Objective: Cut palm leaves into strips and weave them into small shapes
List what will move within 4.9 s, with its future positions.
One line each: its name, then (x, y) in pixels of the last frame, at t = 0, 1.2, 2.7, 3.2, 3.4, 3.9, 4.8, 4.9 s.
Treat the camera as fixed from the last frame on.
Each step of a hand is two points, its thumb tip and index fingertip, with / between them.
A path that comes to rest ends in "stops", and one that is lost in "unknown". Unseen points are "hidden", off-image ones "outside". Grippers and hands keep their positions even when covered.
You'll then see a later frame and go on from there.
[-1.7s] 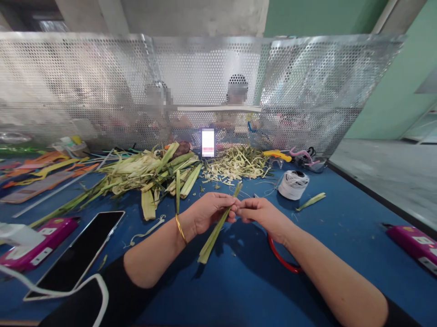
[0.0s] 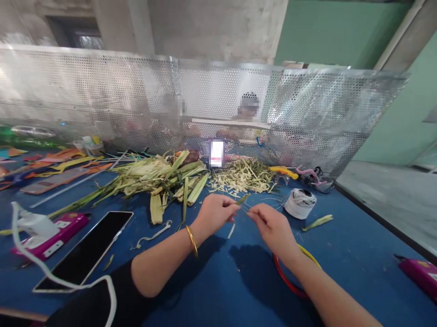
small bundle of palm leaf strips: (234, 205) (240, 211) (247, 233) (222, 228) (237, 219) (242, 218) (218, 248) (215, 255)
left hand: (240, 208)/(238, 215) (241, 213)/(243, 218) (241, 234)/(242, 244) (244, 209)/(244, 213) (240, 213)/(243, 219) (238, 220)/(239, 228) (239, 225)/(239, 234) (239, 225)/(240, 235)
right hand: (249, 213)/(249, 220) (246, 219)/(245, 229) (246, 219)/(250, 229) (252, 207)/(252, 214) (246, 215)/(245, 223) (249, 215)/(247, 224) stops

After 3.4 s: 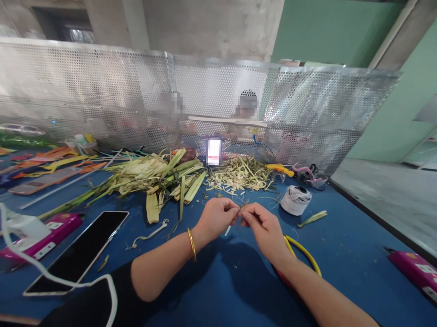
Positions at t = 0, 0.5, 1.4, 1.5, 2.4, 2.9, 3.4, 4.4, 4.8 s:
small bundle of palm leaf strips: (234, 216) (239, 215) (215, 245) (213, 253) (231, 265) (231, 266) (223, 277) (220, 275) (221, 273)
left hand: (237, 211)/(240, 216) (235, 217)/(236, 226) (236, 222)/(236, 232) (236, 222)/(237, 232) (237, 230)/(237, 234) (235, 223)/(233, 230) (236, 219)/(230, 226) (240, 236)/(239, 238) (242, 229)/(238, 231)
right hand: (243, 212)/(241, 220) (245, 213)/(244, 221) (244, 215)/(243, 222) (244, 216)/(243, 223) (244, 216)/(245, 224) (243, 218)/(245, 226) (234, 229)/(239, 237) (239, 221)/(234, 218) (238, 231)/(238, 234)

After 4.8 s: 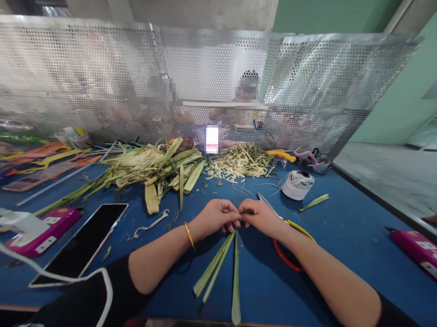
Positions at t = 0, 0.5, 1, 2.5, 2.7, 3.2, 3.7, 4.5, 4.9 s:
small bundle of palm leaf strips: (223, 259) (221, 246) (219, 244) (211, 241) (210, 245) (215, 242) (218, 234) (218, 235) (209, 232)
left hand: (242, 216)/(238, 218) (239, 210)/(232, 212) (236, 210)/(231, 211) (229, 210)/(229, 211) (227, 209)/(229, 213) (233, 208)/(233, 212) (232, 206)/(232, 210) (232, 203)/(230, 207) (223, 205)/(220, 206)
right hand: (239, 218)/(239, 221) (240, 209)/(238, 213) (239, 211)/(238, 216) (239, 215)/(230, 203) (238, 213)/(230, 204) (235, 211)/(233, 214) (238, 206)/(238, 207) (239, 205)/(237, 210) (238, 209)/(240, 217)

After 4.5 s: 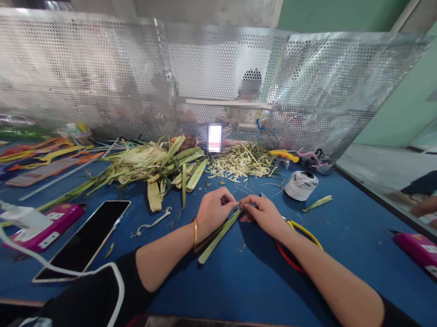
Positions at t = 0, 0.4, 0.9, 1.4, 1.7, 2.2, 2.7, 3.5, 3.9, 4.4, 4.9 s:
small bundle of palm leaf strips: (221, 234) (211, 231) (215, 239) (214, 246) (216, 245) (215, 248) (216, 249) (216, 246) (216, 243) (216, 244) (214, 237)
left hand: (236, 203)/(233, 206) (226, 204)/(223, 205) (239, 199)/(231, 203) (237, 209)/(231, 208) (238, 208)/(234, 210) (241, 213)/(238, 219) (241, 219)/(242, 222) (239, 209)/(238, 213) (238, 208)/(237, 209) (240, 211)/(237, 211) (241, 210)/(238, 210)
right hand: (242, 205)/(240, 209) (242, 208)/(243, 217) (240, 207)/(241, 214) (240, 211)/(242, 219) (242, 207)/(243, 214) (240, 204)/(240, 208) (241, 205)/(238, 203) (237, 216)/(243, 220) (239, 214)/(244, 219) (242, 211)/(237, 190) (239, 214)/(234, 198)

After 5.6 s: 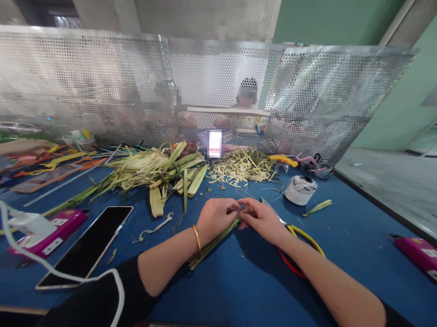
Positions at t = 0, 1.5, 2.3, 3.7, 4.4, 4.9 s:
scissors with red and yellow handles: (289, 233) (289, 233) (289, 233) (289, 233) (285, 226) (268, 257)
small bundle of palm leaf strips: (216, 240) (215, 234) (220, 250) (230, 195) (220, 192) (214, 189)
left hand: (235, 213)/(241, 215) (225, 204)/(225, 210) (235, 203)/(232, 208) (238, 201)/(234, 206) unknown
right hand: (238, 215)/(235, 206) (243, 210)/(248, 218) (238, 213)/(244, 220) (241, 209)/(238, 214) (288, 238)/(282, 215) (273, 236)/(243, 236)

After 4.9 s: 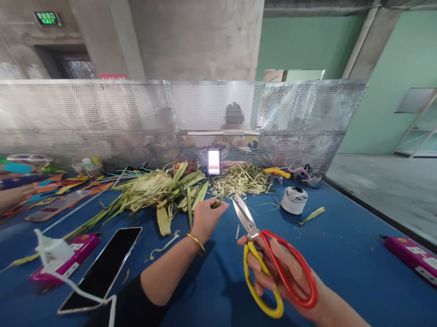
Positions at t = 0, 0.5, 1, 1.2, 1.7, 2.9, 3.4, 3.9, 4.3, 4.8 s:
scissors with red and yellow handles: (263, 253) (255, 253) (254, 255) (253, 256) (248, 251) (256, 212) (255, 201) stops
small bundle of palm leaf strips: (217, 204) (219, 206) (220, 207) (219, 208) (221, 208) (213, 230) (216, 228) (215, 233) (217, 240) (217, 232)
left hand: (228, 204)/(226, 209) (225, 206)/(225, 212) (223, 207)/(225, 210) (224, 206)/(226, 210) (223, 210)/(225, 214) (233, 206)/(231, 208) (219, 203)/(226, 203) (228, 210)/(232, 208) (232, 216)/(235, 217) (229, 206)/(231, 210)
right hand: (269, 239)/(245, 243) (265, 229)/(236, 247) (262, 228)/(232, 245) (262, 228)/(231, 247) (254, 225)/(232, 244) (256, 215)/(252, 211) (239, 204)/(235, 198) (239, 199)/(234, 197) (233, 208)/(230, 213) (238, 202)/(237, 206)

